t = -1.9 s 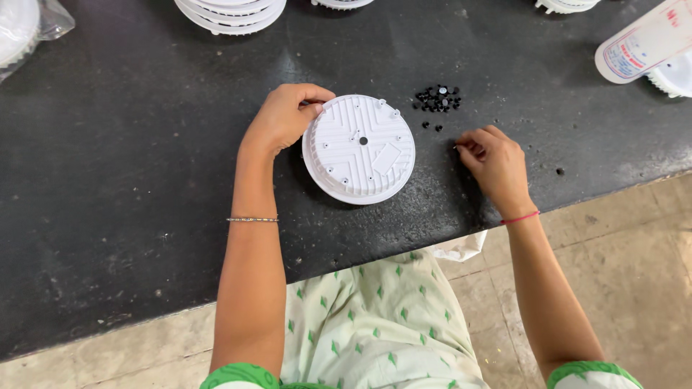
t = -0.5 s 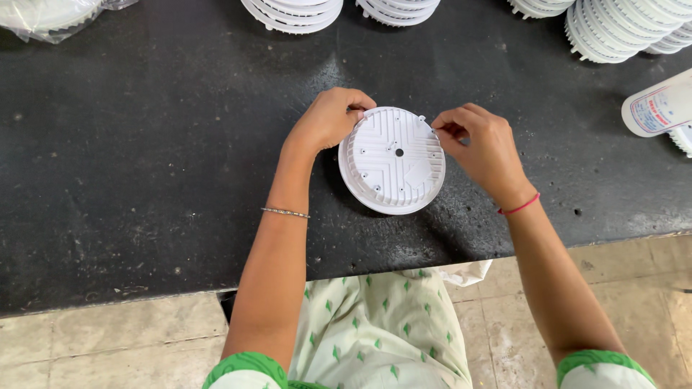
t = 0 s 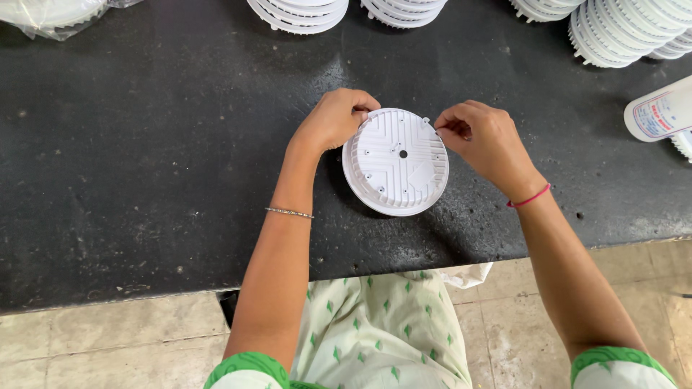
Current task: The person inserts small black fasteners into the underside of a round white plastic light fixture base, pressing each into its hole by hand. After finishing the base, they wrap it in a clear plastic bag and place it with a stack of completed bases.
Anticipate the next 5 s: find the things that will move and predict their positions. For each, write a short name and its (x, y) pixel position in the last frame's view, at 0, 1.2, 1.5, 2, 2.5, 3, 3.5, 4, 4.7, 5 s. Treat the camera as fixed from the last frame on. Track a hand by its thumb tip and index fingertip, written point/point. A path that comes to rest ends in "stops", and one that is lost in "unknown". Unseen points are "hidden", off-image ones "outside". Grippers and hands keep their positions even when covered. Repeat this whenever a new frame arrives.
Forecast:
right hand: (441, 132)/(440, 123) (444, 134)/(437, 127) (445, 132)/(438, 126) (445, 131)/(436, 122) (442, 133)/(436, 126) (445, 131)/(438, 125) (436, 118)/(434, 110) (433, 124)/(429, 115) stops

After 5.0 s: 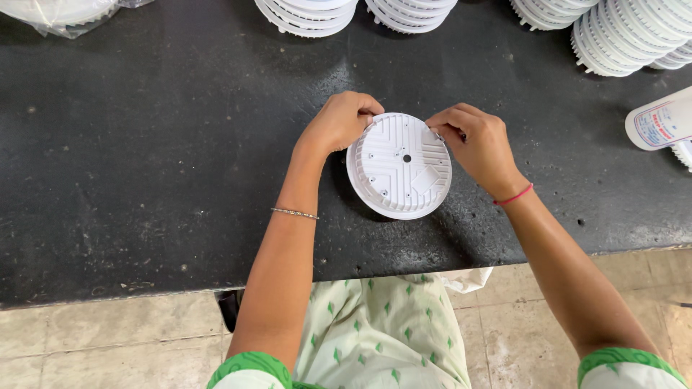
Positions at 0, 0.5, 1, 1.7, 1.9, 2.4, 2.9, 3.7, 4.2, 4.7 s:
round white plastic fixture base: (400, 164) (402, 163) (403, 162) (403, 162) (404, 162) (403, 162) (404, 162) (403, 162) (401, 162) (364, 131)
left hand: (372, 119)/(380, 113) (376, 116)/(382, 110) (373, 115)/(384, 112) (373, 115)/(384, 112) (373, 115)/(384, 112) (373, 115)/(384, 111) (373, 115)/(384, 112) (375, 115)/(383, 110) (369, 116)/(377, 110) (328, 85)/(333, 101)
right hand: (436, 129)/(432, 124) (404, 172)/(398, 161) (383, 181)/(377, 175) (382, 182)/(378, 173) (382, 182)/(377, 173) (390, 183)/(383, 171) (399, 192)/(392, 187) (395, 194)/(390, 187) (469, 157)/(468, 147) (524, 190)/(522, 190)

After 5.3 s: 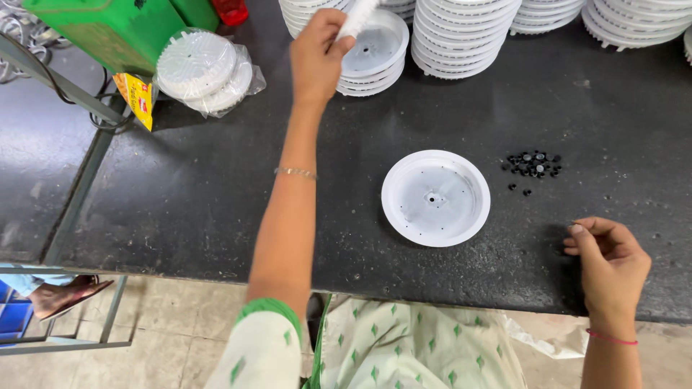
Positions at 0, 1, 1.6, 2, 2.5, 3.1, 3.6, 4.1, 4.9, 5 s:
round white plastic fixture base: (359, 15) (365, 36) (365, 34) (364, 38) (366, 38) (357, 55) stops
round white plastic fixture base: (436, 198) (436, 198) (436, 198) (436, 198) (436, 198) (436, 198) (434, 198) (436, 188) (417, 200) (418, 201)
left hand: (354, 35)/(347, 19) (371, 60)/(377, 45) (369, 72)/(387, 46) (378, 69)/(387, 48) (380, 67)/(385, 48) (406, 112)/(408, 102) (392, 189)/(404, 174) (431, 240)/(436, 226) (402, 147)/(403, 149) (402, 147)/(404, 149)
right hand: (579, 229)/(578, 228) (568, 228)/(569, 226) (567, 228)/(568, 226) (567, 228)/(566, 228) (566, 230)/(566, 229) (568, 229)/(570, 227) (560, 231)/(565, 231) (558, 231)/(562, 223) (565, 174)/(559, 149) (555, 176)/(546, 149)

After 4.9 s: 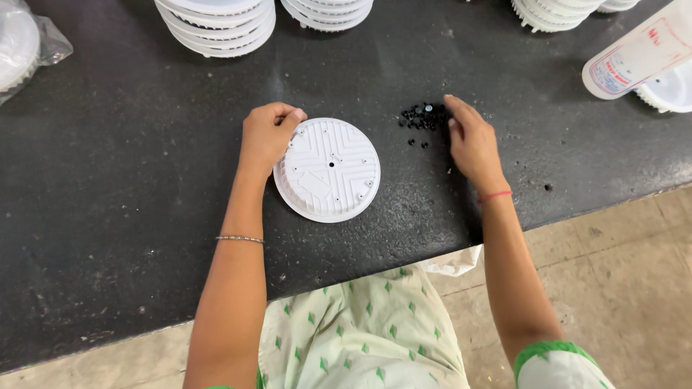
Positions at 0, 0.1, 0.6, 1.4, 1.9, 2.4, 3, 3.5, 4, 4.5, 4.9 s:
round white plastic fixture base: (328, 170) (329, 170) (328, 168) (337, 164) (347, 159) (350, 158) (350, 157) (351, 156) (350, 158) (345, 164) (344, 167)
small black fastener: hidden hidden hidden (425, 131) (350, 150) (335, 159) (335, 159) (334, 160) (339, 158) (339, 160) hidden
left hand: (300, 113)/(301, 116) (300, 114)/(302, 116) (299, 112)/(300, 113) (304, 109)/(302, 108) (307, 106)/(308, 107) (310, 105)/(310, 106) (309, 104)/(310, 106) (309, 104)/(309, 105) stops
right hand: (454, 120)/(447, 96) (447, 123)/(437, 98) (448, 147)/(427, 131) (427, 129)/(436, 124) (357, 156)/(352, 142) (343, 163)/(334, 153) (343, 162)/(333, 155) (346, 149)/(334, 131) (344, 162)/(313, 108) (345, 162)/(310, 114) (347, 162)/(307, 115)

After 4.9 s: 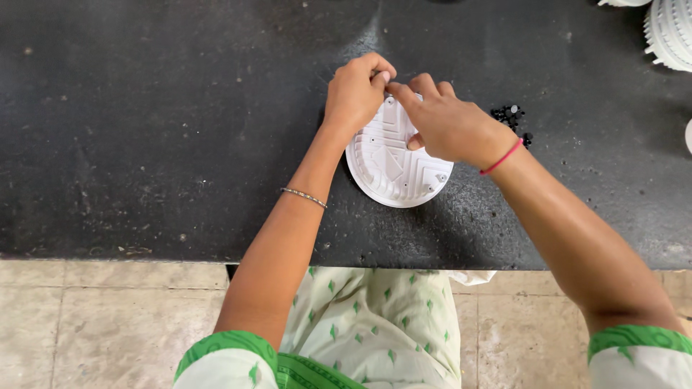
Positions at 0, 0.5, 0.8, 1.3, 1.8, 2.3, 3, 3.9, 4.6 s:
left hand: (385, 73)/(390, 71) (381, 69)/(387, 69) (380, 71)/(386, 68) (378, 74)/(378, 69) (373, 77)/(375, 74) (379, 75)/(380, 72) stops
right hand: (414, 149)/(391, 86) (413, 150)/(388, 81) (413, 147)/(392, 69) (538, 156)/(558, 130) (519, 195)/(526, 189) (519, 181)/(523, 178) (449, 182)/(450, 176) (448, 182)/(451, 172) (450, 180)/(453, 172)

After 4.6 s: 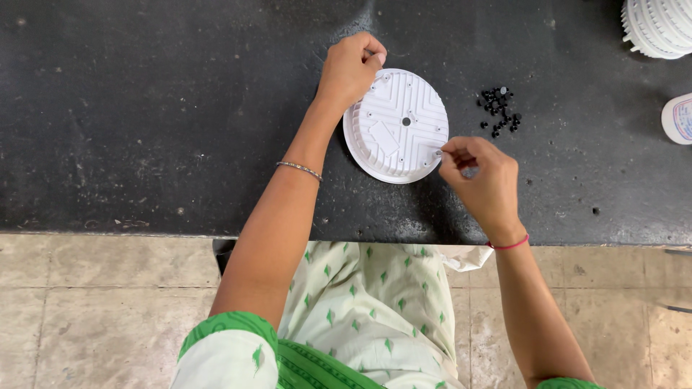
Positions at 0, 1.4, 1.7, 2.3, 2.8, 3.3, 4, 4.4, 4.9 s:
left hand: (379, 56)/(379, 54) (379, 57)/(379, 55) (380, 57)/(380, 55) (386, 64)/(383, 53) stops
right hand: (445, 155)/(448, 147) (433, 168)/(437, 157) (431, 166)/(435, 157) (405, 85)/(407, 75) (397, 77)/(394, 68) (398, 75)/(398, 64) (390, 80)/(391, 70) (385, 84)/(385, 73) (382, 85)/(381, 74)

